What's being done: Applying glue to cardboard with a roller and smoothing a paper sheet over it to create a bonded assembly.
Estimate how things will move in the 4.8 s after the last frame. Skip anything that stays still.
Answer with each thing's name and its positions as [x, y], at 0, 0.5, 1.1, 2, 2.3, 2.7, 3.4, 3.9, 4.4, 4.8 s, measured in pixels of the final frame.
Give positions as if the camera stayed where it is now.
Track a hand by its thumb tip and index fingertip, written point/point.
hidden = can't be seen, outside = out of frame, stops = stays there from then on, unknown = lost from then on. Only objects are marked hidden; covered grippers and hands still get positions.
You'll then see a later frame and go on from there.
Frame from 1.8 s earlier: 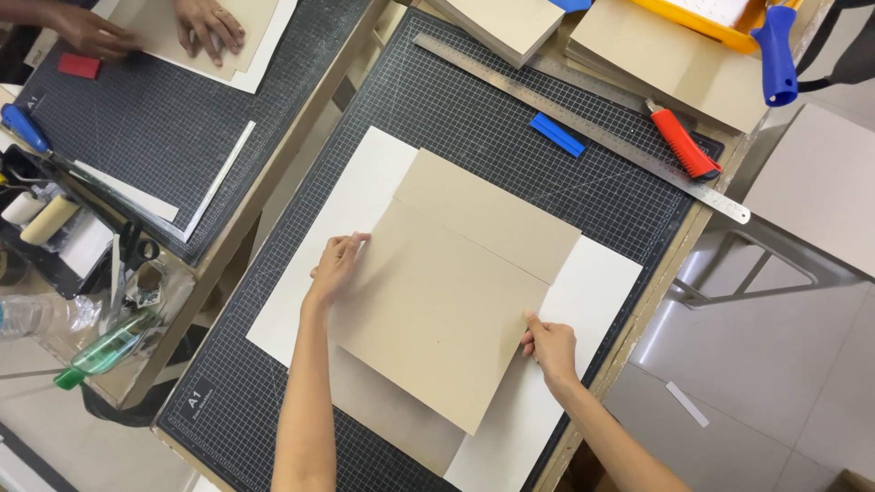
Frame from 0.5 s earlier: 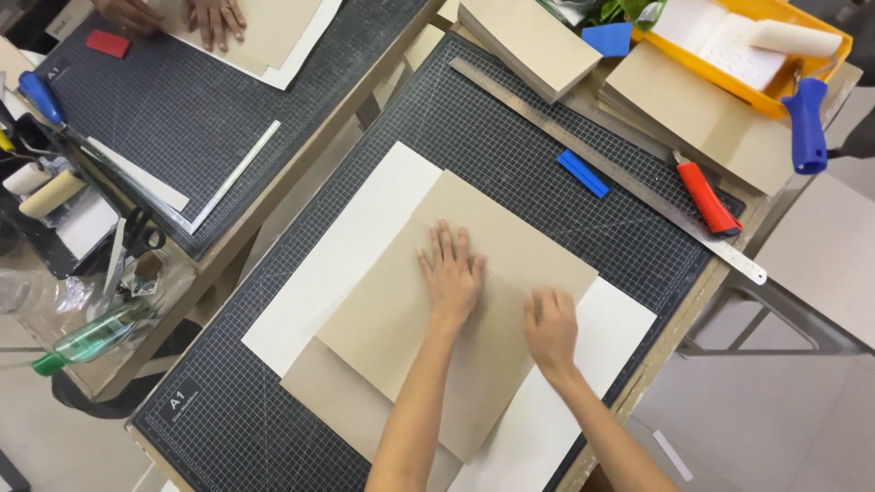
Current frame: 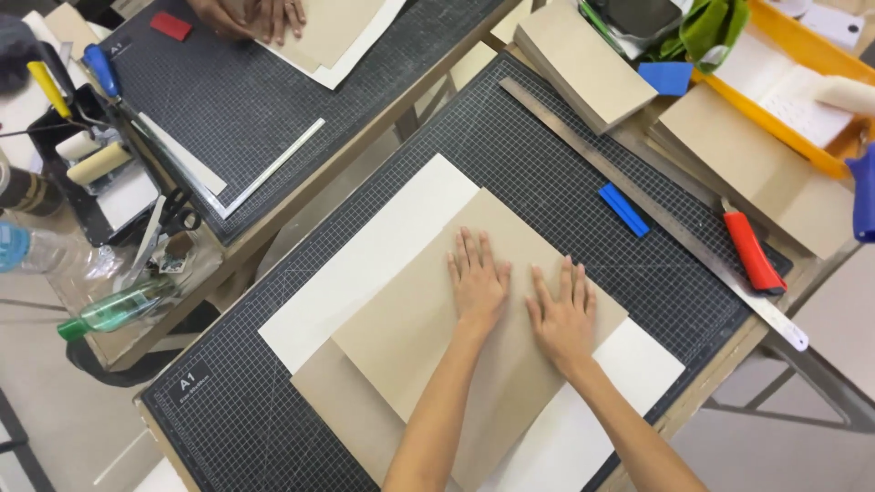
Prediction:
narrow cardboard strip: [360, 417] [360, 417] [360, 417] [360, 417] [360, 417] [360, 417] [360, 417] [370, 456] outside outside
left hand: [508, 262]/[485, 235] [518, 226]/[513, 187] [496, 265]/[468, 237] [483, 379]/[432, 369] [482, 379]/[432, 368] [483, 376]/[431, 367] [464, 404]/[419, 390] outside outside outside
right hand: [528, 298]/[535, 270] [529, 304]/[535, 272] [527, 304]/[535, 273] [478, 300]/[485, 260] [428, 270]/[437, 225] [520, 356]/[512, 309] [407, 371]/[393, 333] [343, 346]/[334, 339] [241, 412]/[274, 376] outside/[232, 423]

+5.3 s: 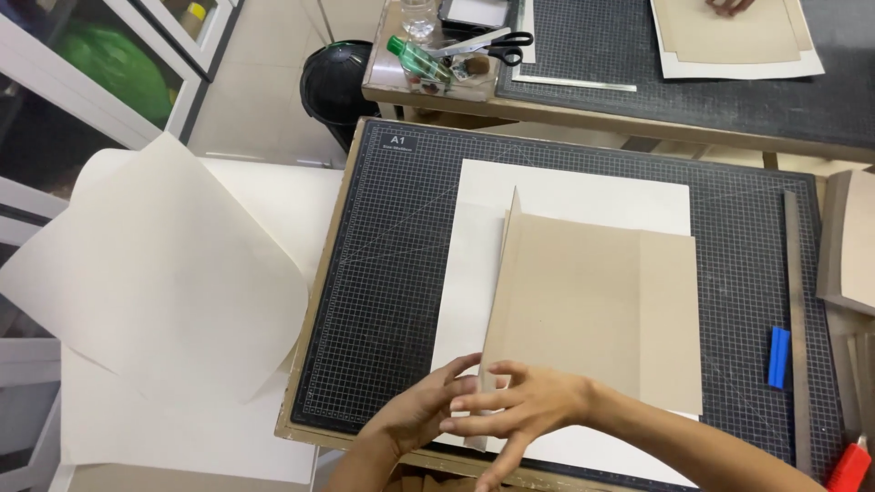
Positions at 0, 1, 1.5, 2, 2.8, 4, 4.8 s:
narrow cardboard strip: [500, 314] [466, 289] [467, 288] [469, 286] [468, 286] [468, 286] [475, 265]
left hand: [478, 380]/[491, 356] [485, 352]/[442, 325] [490, 353]/[445, 329] [488, 353]/[444, 326] [489, 353]/[443, 328] [489, 358]/[443, 327] [489, 361]/[458, 327]
right hand: [475, 485]/[484, 489] [501, 241]/[502, 219] [498, 242]/[497, 220] [496, 244]/[495, 222] [494, 245]/[496, 223] [491, 247]/[494, 224] [486, 248]/[491, 227]

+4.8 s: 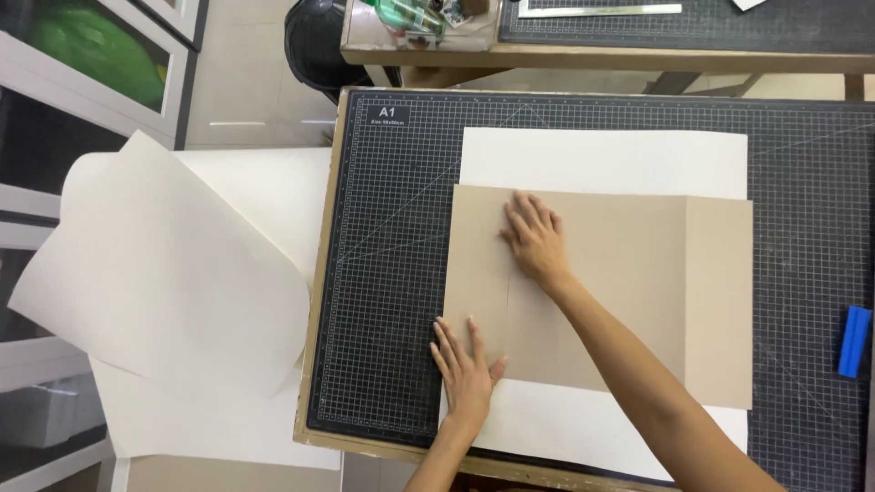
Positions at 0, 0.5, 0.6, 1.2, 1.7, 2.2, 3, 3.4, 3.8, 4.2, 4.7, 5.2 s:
left hand: [508, 356]/[472, 322] [513, 209]/[486, 181] [515, 203]/[479, 182] [541, 209]/[518, 175] [566, 219]/[542, 172] [562, 223]/[544, 174] [551, 340]/[538, 287] [571, 346]/[592, 318] [568, 366]/[597, 319] [563, 333]/[570, 287] [570, 207]/[542, 161] [576, 202]/[551, 152]
right hand: [499, 230]/[504, 205] [545, 215]/[555, 192] [572, 216]/[592, 189] [691, 194]/[742, 198] [696, 192]/[744, 196] [694, 230]/[735, 221] [698, 332]/[747, 330] [652, 321]/[696, 293] [634, 309]/[682, 277] [661, 198]/[705, 178] [654, 343]/[693, 318] [702, 186]/[755, 176]

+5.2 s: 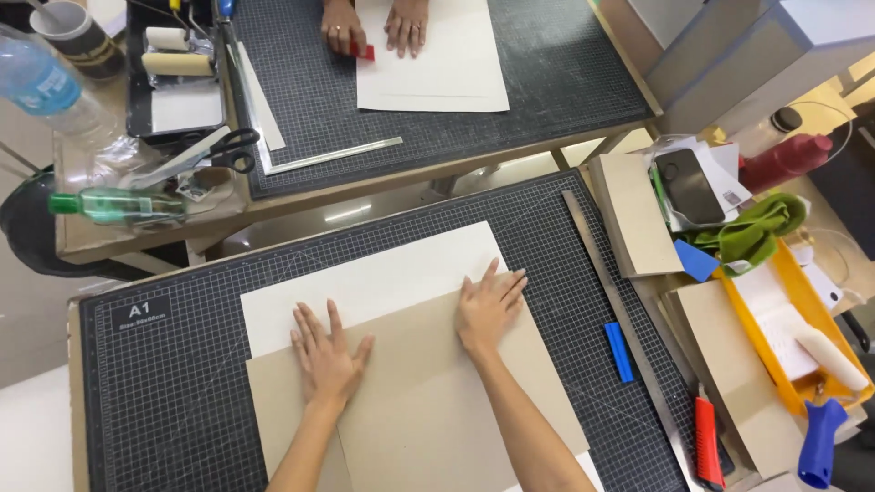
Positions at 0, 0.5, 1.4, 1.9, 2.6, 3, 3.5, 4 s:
left hand: [370, 337]/[328, 300] [369, 334]/[332, 298] [370, 463]/[321, 438] [316, 335]/[259, 346] [305, 318]/[255, 326] [303, 321]/[257, 325] [308, 319]/[261, 323] [371, 423]/[323, 404]
right hand: [468, 279]/[499, 259] [460, 269]/[502, 256] [513, 411]/[548, 388] [510, 407]/[545, 384] [471, 280]/[501, 263] [462, 288]/[496, 269] [519, 412]/[547, 386] [520, 411]/[549, 386]

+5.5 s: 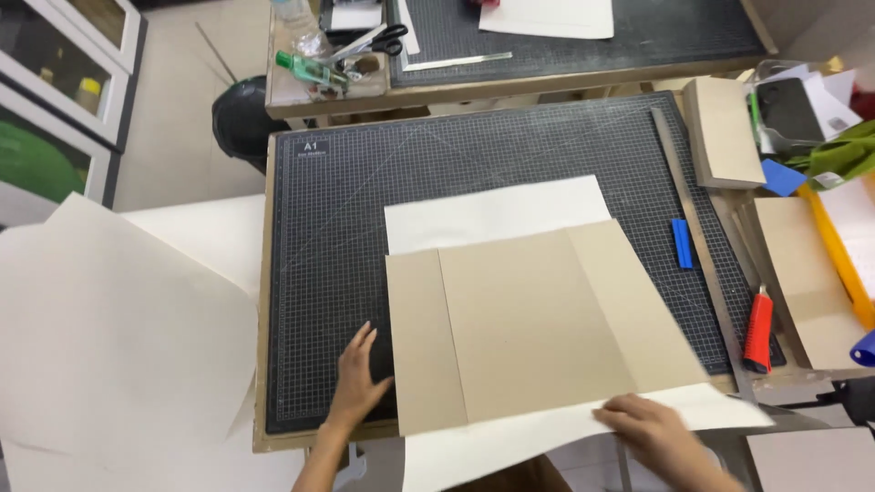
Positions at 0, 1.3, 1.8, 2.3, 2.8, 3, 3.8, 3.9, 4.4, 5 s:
white paper sheet: [528, 324] [515, 235] [511, 228] stops
blue rectangular squeegee: [682, 243] [682, 243] [653, 254] [502, 273] [457, 275] [438, 203] [403, 303] [402, 302] [443, 298] [539, 214]
left hand: [395, 375]/[374, 333] [545, 290]/[530, 256] [520, 325]/[520, 294] [490, 332]/[483, 296] [484, 330]/[478, 299] [486, 337]/[485, 307] [488, 351]/[487, 320] [492, 351]/[491, 324] [489, 345]/[486, 311] [493, 344]/[485, 310]
right hand: [612, 424]/[597, 415] [695, 291]/[714, 282] [651, 270]/[654, 250] [501, 279]/[493, 263] [471, 272]/[444, 259] [448, 210]/[428, 196] [412, 290]/[393, 300] [413, 294]/[389, 291] [450, 289]/[429, 283] [546, 216]/[533, 199]

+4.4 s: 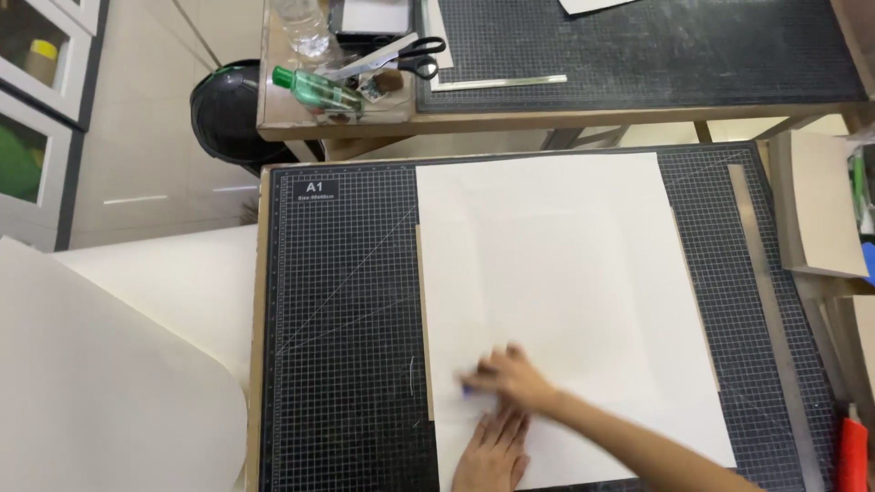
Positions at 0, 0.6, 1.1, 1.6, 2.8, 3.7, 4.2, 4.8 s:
blue rectangular squeegee: [473, 387] [586, 279] [630, 329] [664, 376] [678, 263] [513, 378] [639, 375] [631, 301]
left hand: [529, 456]/[528, 415] [536, 461]/[528, 417] [572, 356]/[563, 313] [569, 358]/[560, 315] [517, 341]/[501, 301] [491, 328]/[493, 301] [524, 346]/[514, 308] [590, 337]/[575, 295]
right hand: [484, 381]/[459, 373] [597, 285]/[582, 263] [640, 333]/[627, 315] [678, 376]/[661, 363] [676, 259]/[704, 246] [525, 391]/[519, 374] [639, 386]/[651, 366] [642, 302]/[628, 288]

